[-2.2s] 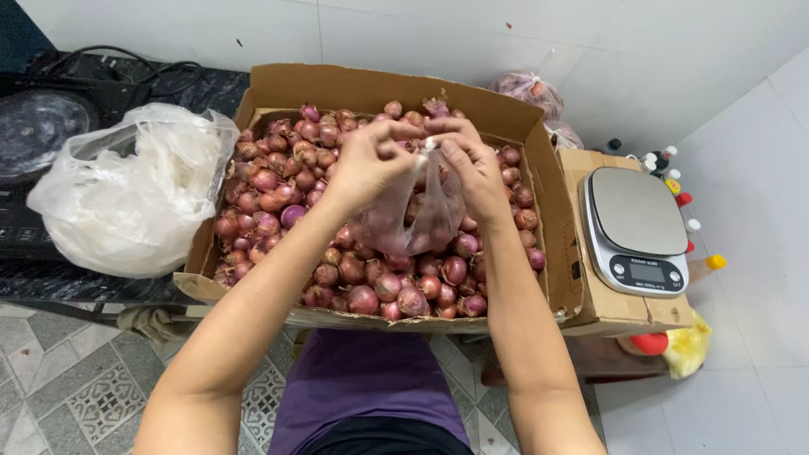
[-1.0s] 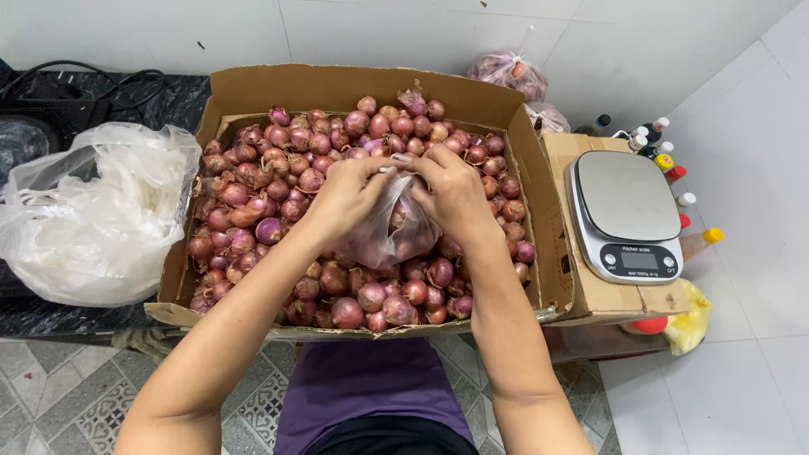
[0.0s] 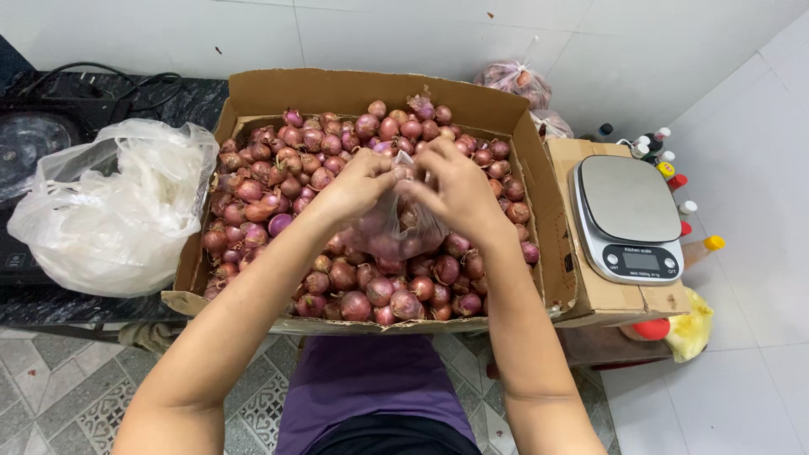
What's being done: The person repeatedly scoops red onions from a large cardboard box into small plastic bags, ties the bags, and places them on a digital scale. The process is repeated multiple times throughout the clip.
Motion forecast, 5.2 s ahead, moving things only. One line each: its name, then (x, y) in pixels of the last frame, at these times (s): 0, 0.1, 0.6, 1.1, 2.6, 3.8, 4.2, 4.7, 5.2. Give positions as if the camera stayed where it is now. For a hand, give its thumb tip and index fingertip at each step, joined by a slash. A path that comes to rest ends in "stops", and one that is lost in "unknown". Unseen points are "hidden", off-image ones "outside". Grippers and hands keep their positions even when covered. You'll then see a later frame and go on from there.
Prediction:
knotted clear bag of red onions: (397, 221) (393, 221) (397, 215) (398, 222) (404, 230) (401, 227) (402, 221) (394, 226) (427, 110)
left hand: (404, 174)/(408, 181) (407, 174)/(405, 187) (387, 167)/(378, 166) (421, 175)/(413, 171) (409, 206)/(417, 200) (417, 194)/(415, 153) (411, 187)/(412, 150) (385, 186)/(374, 153) (378, 58)/(366, 43)
right hand: (404, 187)/(420, 173) (401, 197)/(411, 170) (435, 214)/(442, 211) (419, 191)/(421, 197) (408, 179)/(411, 189) (418, 201)/(418, 187) (429, 203)/(424, 186) (404, 197)/(401, 183) (440, 60)/(439, 42)

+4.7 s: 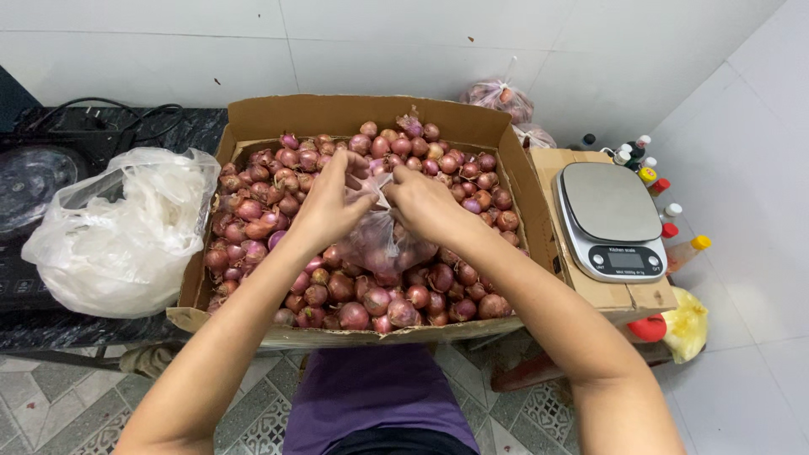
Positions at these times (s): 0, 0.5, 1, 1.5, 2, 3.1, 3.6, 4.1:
knotted clear bag of red onions: (386, 235) (412, 125) (435, 57) (432, 97) (428, 84) stops
small clear plastic bag with handles: hidden hidden hidden hidden hidden (138, 185) (113, 128) (388, 184)
left hand: (375, 196)/(363, 166) (363, 81)/(353, 68) (408, 42)/(392, 37) (413, 56)/(396, 48) (412, 55)/(394, 34) (125, 219)/(120, 206) (72, 123)/(64, 119) (323, 206)/(320, 199)
right hand: (393, 207)/(390, 194) (421, 80)/(420, 65) (451, 23)/(458, 20) (443, 91)/(451, 96) (435, 44)/(441, 37) (269, 265)/(268, 238) (291, 246)/(288, 217) (439, 195)/(441, 178)

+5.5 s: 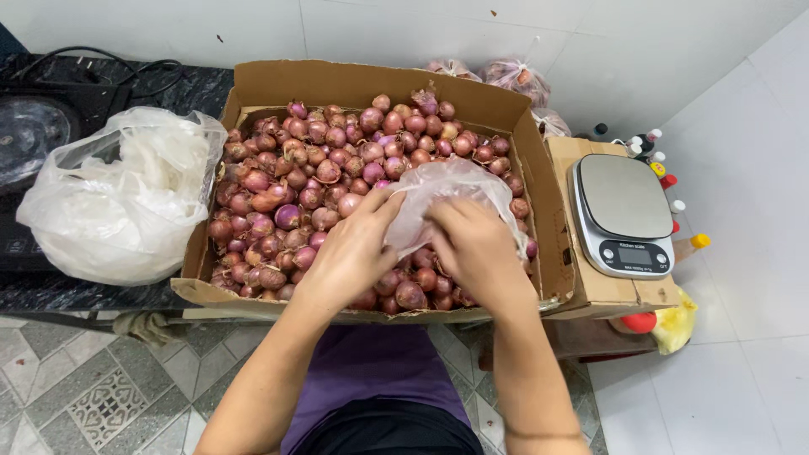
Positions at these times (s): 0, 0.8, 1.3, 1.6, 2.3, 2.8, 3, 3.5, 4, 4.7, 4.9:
small clear plastic bag with handles: (449, 202) (384, 167) (372, 184) (369, 181) (379, 177) (373, 175) (379, 173) (377, 178) (366, 186) (363, 196) (367, 195)
large red onion: hidden hidden hidden hidden hidden hidden hidden hidden (403, 158) (352, 197) (349, 200)
left hand: (389, 250)/(400, 192) (282, 144)/(281, 108) (204, 198)/(267, 124) (176, 210)/(243, 131) (194, 209)/(252, 126) (200, 213)/(243, 122) (205, 215)/(248, 125) (205, 223)/(247, 129) (225, 221)/(269, 136) (204, 213)/(253, 138) (214, 216)/(262, 140)
right hand: (444, 234)/(435, 218) (437, 162)/(409, 130) (390, 168)/(377, 153) (465, 182)/(466, 163) (457, 186)/(461, 163) (460, 173)/(460, 164) (441, 208)/(436, 181) (441, 185)/(446, 162) (409, 184)/(394, 145) (384, 209)/(392, 197) (394, 206)/(393, 200)

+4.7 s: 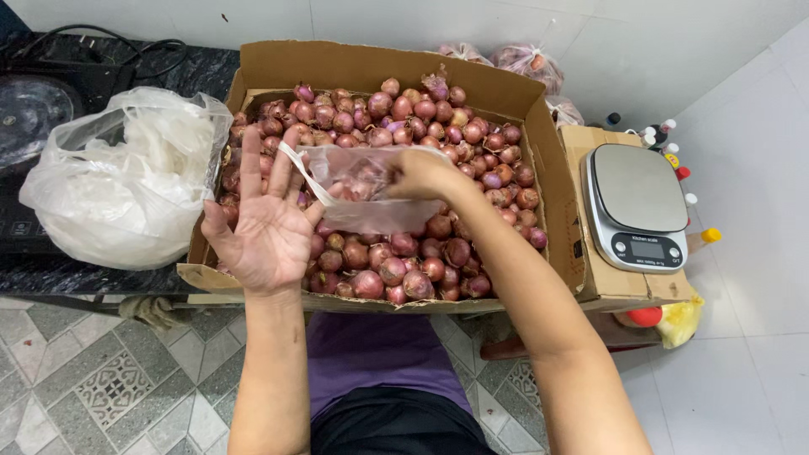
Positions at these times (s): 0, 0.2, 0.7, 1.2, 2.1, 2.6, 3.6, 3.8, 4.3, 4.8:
small clear plastic bag with handles: (367, 187) (371, 185) (363, 178) (377, 181) (384, 178) (386, 179) (383, 181) stops
left hand: (203, 208)/(253, 127) (214, 210)/(262, 129) (215, 216)/(262, 129) (235, 212)/(278, 127) (251, 215)/(286, 135) (250, 214)/(285, 135) (244, 215)/(280, 137) (242, 217)/(278, 138) (242, 225)/(282, 142) (243, 228)/(283, 146)
right hand: (388, 199)/(396, 188) (398, 196)/(397, 191) (330, 176)/(332, 154) (444, 190)/(430, 172) (472, 204)/(466, 185) (480, 234)/(482, 211) (511, 189)/(501, 177) (473, 216)/(492, 199) (476, 237)/(497, 213) (473, 239)/(494, 216)

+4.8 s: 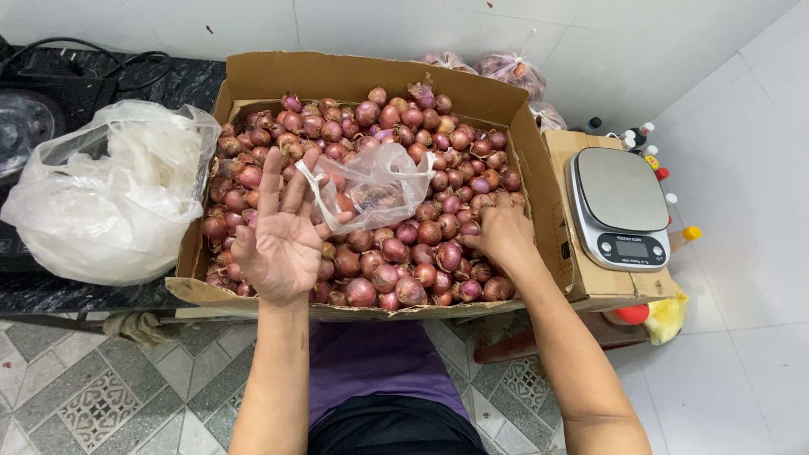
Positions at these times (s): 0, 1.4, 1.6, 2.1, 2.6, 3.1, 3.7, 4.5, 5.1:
handful of red onions: (498, 217) (373, 175) (393, 169) (361, 203) (357, 195) (362, 197) (368, 199) stops
right hand: (466, 241)/(486, 218) (343, 173)/(360, 155) (373, 165)/(380, 155) (358, 222)/(358, 204) (374, 178)/(371, 169) (349, 210)/(344, 171) (441, 182)/(445, 160) (485, 124)/(485, 114) (441, 167)/(427, 146)

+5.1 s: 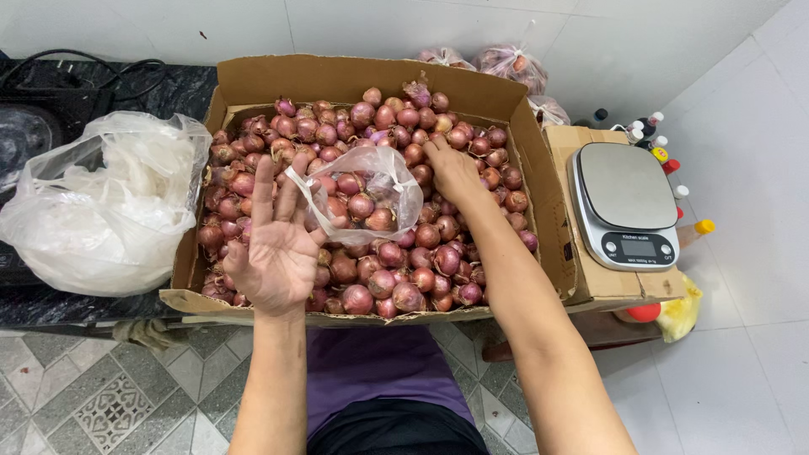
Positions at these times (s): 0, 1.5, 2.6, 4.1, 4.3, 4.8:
right hand: (441, 167)/(425, 147) (435, 124)/(430, 120) (389, 208)/(397, 186) (377, 181)/(378, 155) (372, 193)/(367, 169) (457, 140)/(457, 134)

